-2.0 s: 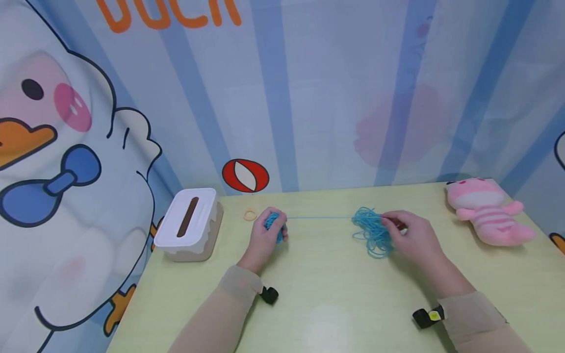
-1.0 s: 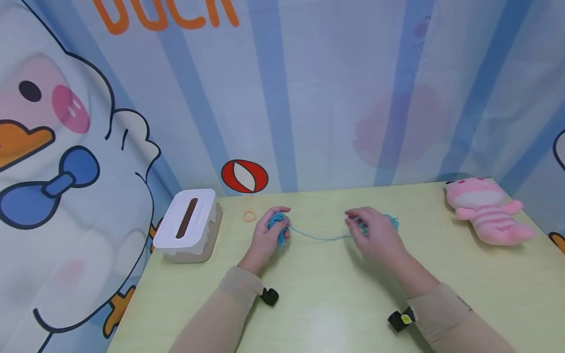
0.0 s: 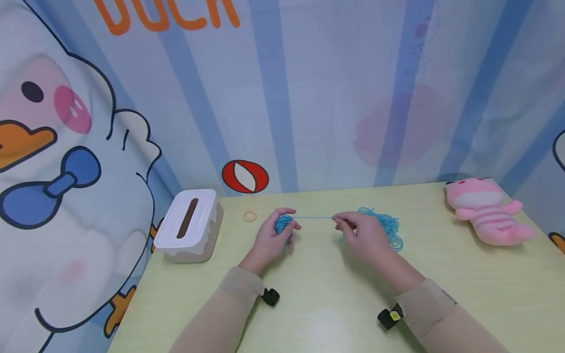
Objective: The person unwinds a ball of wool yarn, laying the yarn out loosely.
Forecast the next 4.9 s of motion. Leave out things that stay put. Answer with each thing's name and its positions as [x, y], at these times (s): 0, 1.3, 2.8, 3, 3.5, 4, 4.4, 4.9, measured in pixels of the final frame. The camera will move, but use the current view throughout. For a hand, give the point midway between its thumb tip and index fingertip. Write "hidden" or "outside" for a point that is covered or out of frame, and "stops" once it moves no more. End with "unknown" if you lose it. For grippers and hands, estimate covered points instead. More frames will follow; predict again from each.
right hand: [330, 216] [387, 225] [307, 213] [297, 216] [323, 215] [362, 211] [379, 215] [370, 214]

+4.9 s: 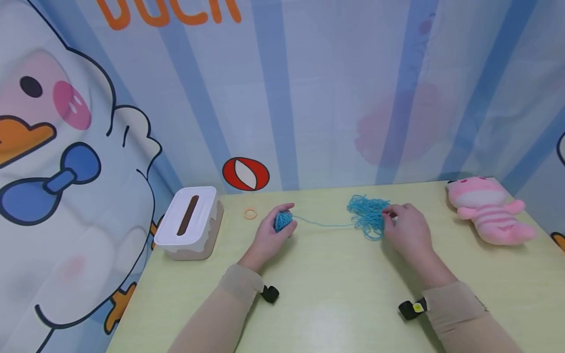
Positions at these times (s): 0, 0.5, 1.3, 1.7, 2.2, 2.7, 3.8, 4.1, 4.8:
blue yarn ball: [283, 221] [286, 222] [277, 219] [281, 221] [281, 223] [283, 223] [279, 223] [275, 221] [271, 219]
right hand: [372, 212] [302, 218] [345, 210] [376, 209] [384, 217] [320, 218] [338, 217] [358, 214] [390, 218]

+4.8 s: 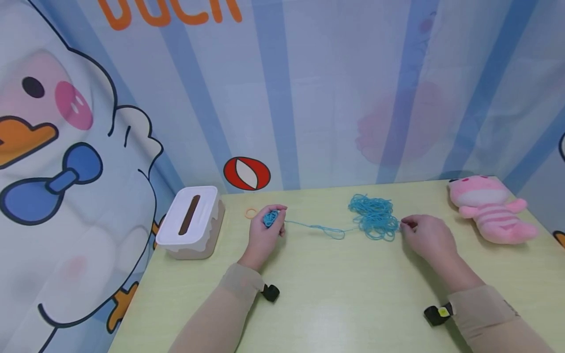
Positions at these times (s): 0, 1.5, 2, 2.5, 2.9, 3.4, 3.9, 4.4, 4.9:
right hand: [391, 217] [365, 214] [399, 214] [368, 217] [320, 229] [320, 230] [355, 207] [391, 215] [342, 210]

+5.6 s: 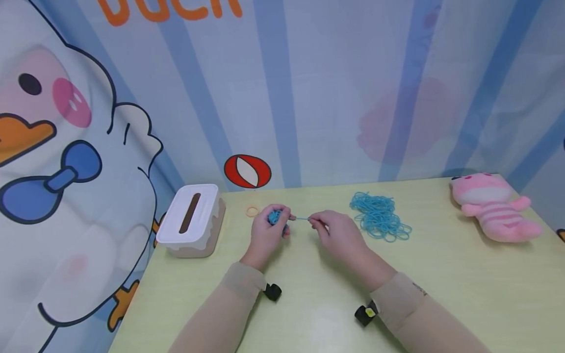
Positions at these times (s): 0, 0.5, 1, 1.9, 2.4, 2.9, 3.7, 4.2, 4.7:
blue yarn ball: [275, 218] [279, 217] [276, 218] [279, 220] [287, 221] [289, 223] [281, 224] [280, 222] [280, 219]
right hand: [307, 218] [344, 208] [376, 202] [392, 216] [334, 213] [306, 223] [330, 216] [359, 211] [385, 212]

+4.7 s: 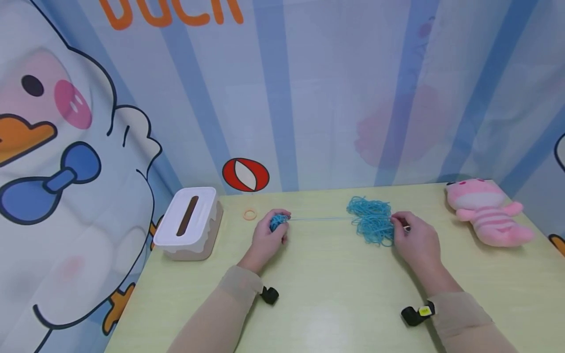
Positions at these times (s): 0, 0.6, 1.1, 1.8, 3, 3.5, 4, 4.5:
right hand: [382, 216] [373, 213] [309, 216] [314, 217] [390, 222] [353, 207] [300, 221] [337, 207]

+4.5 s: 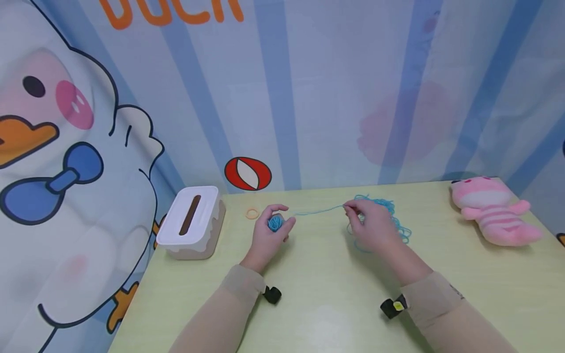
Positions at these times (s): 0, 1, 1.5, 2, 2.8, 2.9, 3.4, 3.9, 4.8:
right hand: [339, 206] [391, 221] [357, 207] [300, 219] [340, 206] [346, 205] [360, 209] [364, 210] [394, 209]

